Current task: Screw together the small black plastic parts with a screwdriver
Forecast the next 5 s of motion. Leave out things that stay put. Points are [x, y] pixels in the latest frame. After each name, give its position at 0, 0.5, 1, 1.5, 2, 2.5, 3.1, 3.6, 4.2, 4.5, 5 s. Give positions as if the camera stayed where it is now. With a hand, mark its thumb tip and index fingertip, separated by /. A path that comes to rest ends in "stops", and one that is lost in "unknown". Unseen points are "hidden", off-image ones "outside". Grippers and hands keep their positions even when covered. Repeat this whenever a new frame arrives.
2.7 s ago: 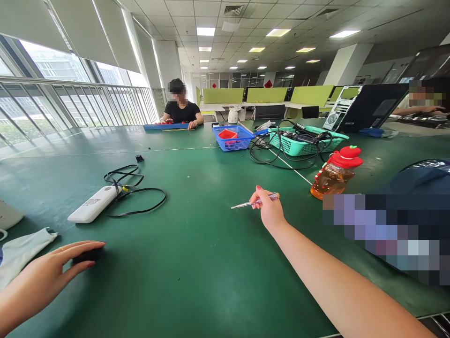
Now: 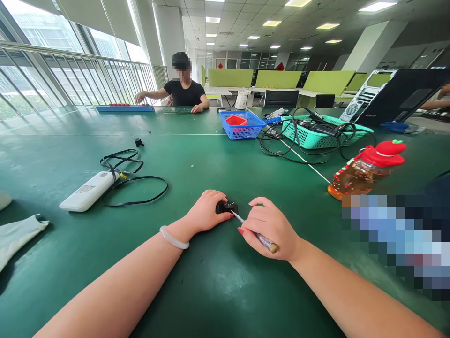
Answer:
slim silver screwdriver: [255, 232] [254, 235] [253, 235] [256, 233] [258, 224] [262, 206] [258, 210] [265, 201] [259, 209] [259, 213] [252, 222]
small black plastic insert: hidden hidden hidden hidden [230, 202] [230, 201] [229, 201] [241, 196] stops
right hand: [243, 226]/[247, 237] [241, 229]/[246, 238] [240, 229]/[245, 237] [243, 226]/[248, 237] [249, 217]/[251, 231] [257, 194]/[257, 211] [253, 200]/[252, 216] [258, 191]/[256, 205] [248, 201]/[250, 216] [251, 201]/[255, 221] [239, 219]/[245, 232]

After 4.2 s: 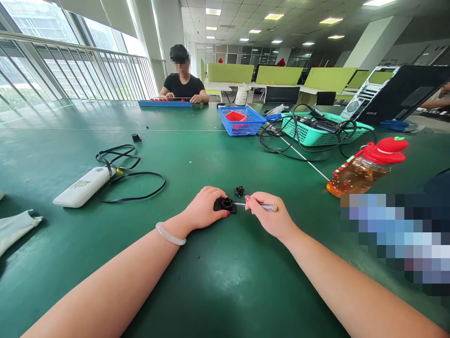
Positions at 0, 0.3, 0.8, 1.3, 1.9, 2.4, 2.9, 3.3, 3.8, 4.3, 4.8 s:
slim silver screwdriver: [257, 206] [257, 210] [249, 218] [253, 212] [265, 197] [268, 193] [268, 191] [270, 189] [274, 188] [271, 194] [270, 194]
black plastic housing: [225, 205] [225, 205] [225, 205] [224, 201] [225, 203] [225, 203] [224, 201] [224, 202] [224, 202] [229, 205] [240, 211]
small black plastic insert: [239, 192] [239, 192] [239, 192] [239, 192] [241, 189] [243, 188] [246, 190] [246, 192] [244, 194] [237, 202] hidden
left hand: [228, 213]/[228, 202] [229, 214]/[227, 201] [229, 216]/[227, 201] [230, 207]/[229, 196] [214, 193]/[220, 188] [217, 193]/[221, 189] [230, 206]/[230, 193] [229, 207]/[231, 195] [228, 206]/[230, 196] [239, 214]/[238, 194] [248, 219]/[247, 213]
right hand: [246, 197]/[248, 213] [249, 198]/[253, 217] [237, 215]/[242, 229] [243, 207]/[246, 221] [258, 188]/[256, 201] [260, 185]/[256, 196] [262, 181]/[258, 192] [266, 175]/[262, 187] [270, 175]/[264, 188] [268, 180]/[262, 197] [267, 181]/[261, 196]

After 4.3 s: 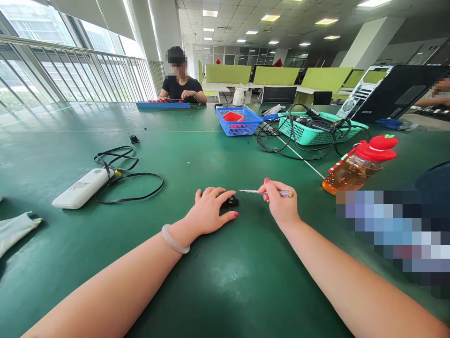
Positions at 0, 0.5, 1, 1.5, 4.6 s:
black plastic housing: [226, 204] [237, 209] [139, 251] [63, 244] hidden
left hand: [236, 213]/[236, 193] [245, 217]/[245, 212] [143, 256]/[150, 244] [54, 244]/[70, 231] [86, 258]/[102, 247]
right hand: [264, 179]/[259, 195] [263, 180]/[257, 195] [259, 185]/[254, 199] [259, 185]/[255, 200] [255, 186]/[250, 202]

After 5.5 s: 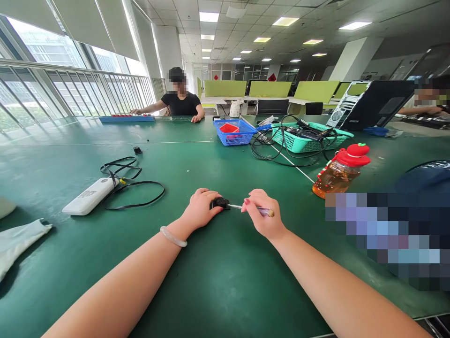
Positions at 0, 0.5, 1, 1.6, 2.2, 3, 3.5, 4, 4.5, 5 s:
slim silver screwdriver: [252, 208] [236, 223] [244, 209] [249, 199] [251, 197] [248, 190] stops
right hand: [245, 199]/[243, 215] [227, 219]/[232, 228] [234, 204]/[235, 215] [250, 182]/[245, 199] [250, 183]/[245, 196] [247, 187]/[249, 188] [250, 186]/[255, 179] [252, 185]/[258, 169] [254, 182]/[256, 171] [251, 185]/[254, 178]

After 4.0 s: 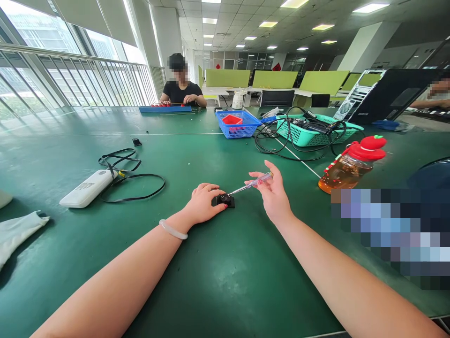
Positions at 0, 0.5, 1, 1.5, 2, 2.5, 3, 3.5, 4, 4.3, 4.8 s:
right hand: [257, 178]/[264, 162] [260, 175]/[261, 164] [256, 178]/[259, 171] [258, 176]/[257, 180] [258, 176]/[259, 176] [257, 176]/[261, 180] [260, 175]/[264, 181] [261, 175]/[262, 180] [254, 182]/[253, 188] [257, 181]/[256, 186] [252, 183]/[252, 188]

